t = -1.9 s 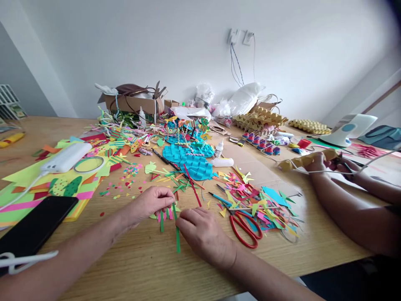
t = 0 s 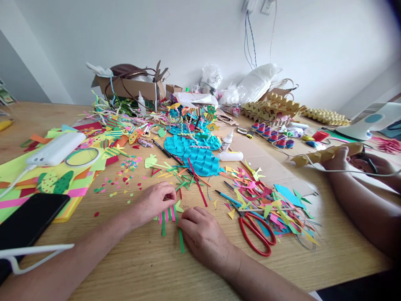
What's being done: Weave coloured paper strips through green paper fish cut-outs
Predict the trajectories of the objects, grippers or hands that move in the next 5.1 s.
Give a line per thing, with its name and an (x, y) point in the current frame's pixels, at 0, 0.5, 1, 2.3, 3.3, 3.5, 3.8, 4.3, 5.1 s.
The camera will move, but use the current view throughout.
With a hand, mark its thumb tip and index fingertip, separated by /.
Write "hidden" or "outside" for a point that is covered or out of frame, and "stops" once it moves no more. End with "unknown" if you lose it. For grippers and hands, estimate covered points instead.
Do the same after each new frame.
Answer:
left hand: (172, 200)/(173, 205) (173, 200)/(173, 204) (172, 200)/(173, 204) (173, 195)/(175, 203) (171, 233)/(181, 226) stops
right hand: (183, 225)/(182, 233) (182, 225)/(181, 231) (182, 225)/(181, 233) (196, 234)/(183, 240) (180, 208)/(173, 213) (178, 205)/(174, 210) stops

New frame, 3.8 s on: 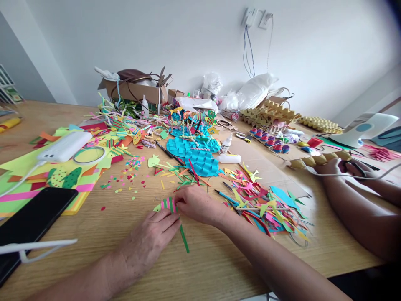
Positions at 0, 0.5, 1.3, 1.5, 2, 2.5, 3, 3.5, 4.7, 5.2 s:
right hand: (181, 203)/(176, 208) (178, 202)/(175, 206) (178, 204)/(175, 208) (178, 199)/(175, 201) (182, 192)/(175, 194) (179, 201)/(175, 204) (179, 199)/(175, 201) (180, 204)/(176, 207) (179, 200)/(174, 202) (179, 198)/(174, 199)

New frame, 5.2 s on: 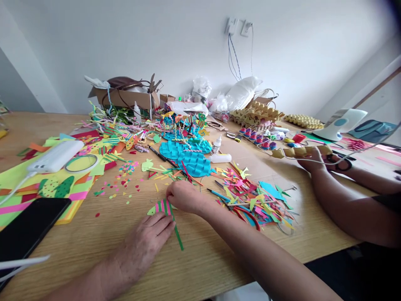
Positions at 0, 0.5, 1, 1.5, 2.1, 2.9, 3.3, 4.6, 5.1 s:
left hand: (166, 229)/(176, 224) (165, 230)/(175, 224) (166, 230)/(176, 225) (161, 229)/(175, 225) (143, 205)/(150, 205) (139, 213)/(150, 204) (160, 234)/(178, 226) (164, 234)/(176, 227) (136, 223)/(147, 209)
right hand: (173, 199)/(168, 201) (174, 199)/(169, 201) (174, 202)/(169, 204) (177, 191)/(170, 192) (201, 237)/(195, 242) (203, 237)/(196, 241) (188, 211)/(182, 218) (173, 194)/(171, 199) (187, 211)/(182, 216)

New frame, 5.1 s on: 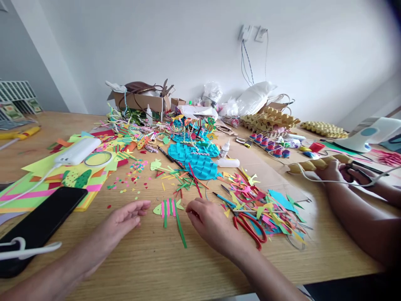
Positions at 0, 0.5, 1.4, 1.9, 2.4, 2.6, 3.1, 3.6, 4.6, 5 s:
long green paper strip: (179, 226) (179, 226) (179, 226) (179, 225) (180, 225) (180, 225) (187, 234) (182, 235) (187, 216) (183, 207)
light green paper fish with pink stripes: (167, 207) (167, 207) (167, 207) (168, 208) (172, 206) (174, 205) (181, 204) (178, 209) (181, 196) (177, 187)
left hand: (143, 217)/(153, 205) (150, 211)/(155, 201) (160, 202)/(161, 197) (163, 205)/(165, 200) (169, 201)/(176, 197) (172, 198)/(178, 192) (166, 192)/(174, 181) (163, 198)/(170, 186) (172, 190)/(173, 194) (171, 187)/(169, 192)
right hand: (191, 211)/(186, 216) (196, 221)/(191, 226) (196, 221)/(190, 226) (195, 222)/(190, 227) (195, 223)/(190, 228) (196, 223)/(190, 228) (202, 212)/(196, 213) (191, 218)/(190, 215) (189, 200)/(187, 199) (184, 192)/(186, 192)

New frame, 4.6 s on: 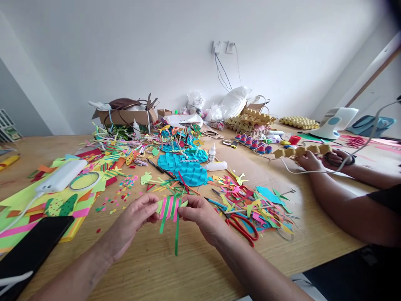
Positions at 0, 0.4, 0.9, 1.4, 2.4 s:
long green paper strip: (177, 227) (173, 219) (170, 212) (162, 200) (136, 188)
light green paper fish with pink stripes: (169, 207) (165, 200) (161, 195) (155, 187) (127, 174)
left hand: (159, 203)/(162, 206) (159, 201)/(158, 205) (156, 196)/(154, 201) (151, 186)/(149, 193) (123, 174)/(122, 179)
right hand: (178, 211)/(176, 210) (172, 203)/(175, 202) (167, 195)/(171, 197) (158, 188)/(163, 190) (164, 194)/(162, 192)

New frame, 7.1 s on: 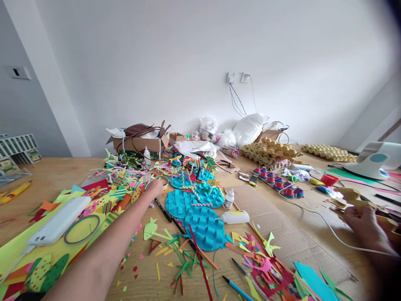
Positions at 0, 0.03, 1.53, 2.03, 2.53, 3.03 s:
left hand: (165, 184)/(164, 181) (165, 183)/(164, 180) (153, 269)/(178, 267) (147, 273)/(170, 262) (166, 277)/(169, 288) (162, 275)/(162, 288)
right hand: (350, 240)/(348, 253) (349, 241)/(348, 254) (177, 266)/(177, 273) (182, 274)/(181, 281) (182, 273)/(181, 281) (187, 267)/(190, 276)

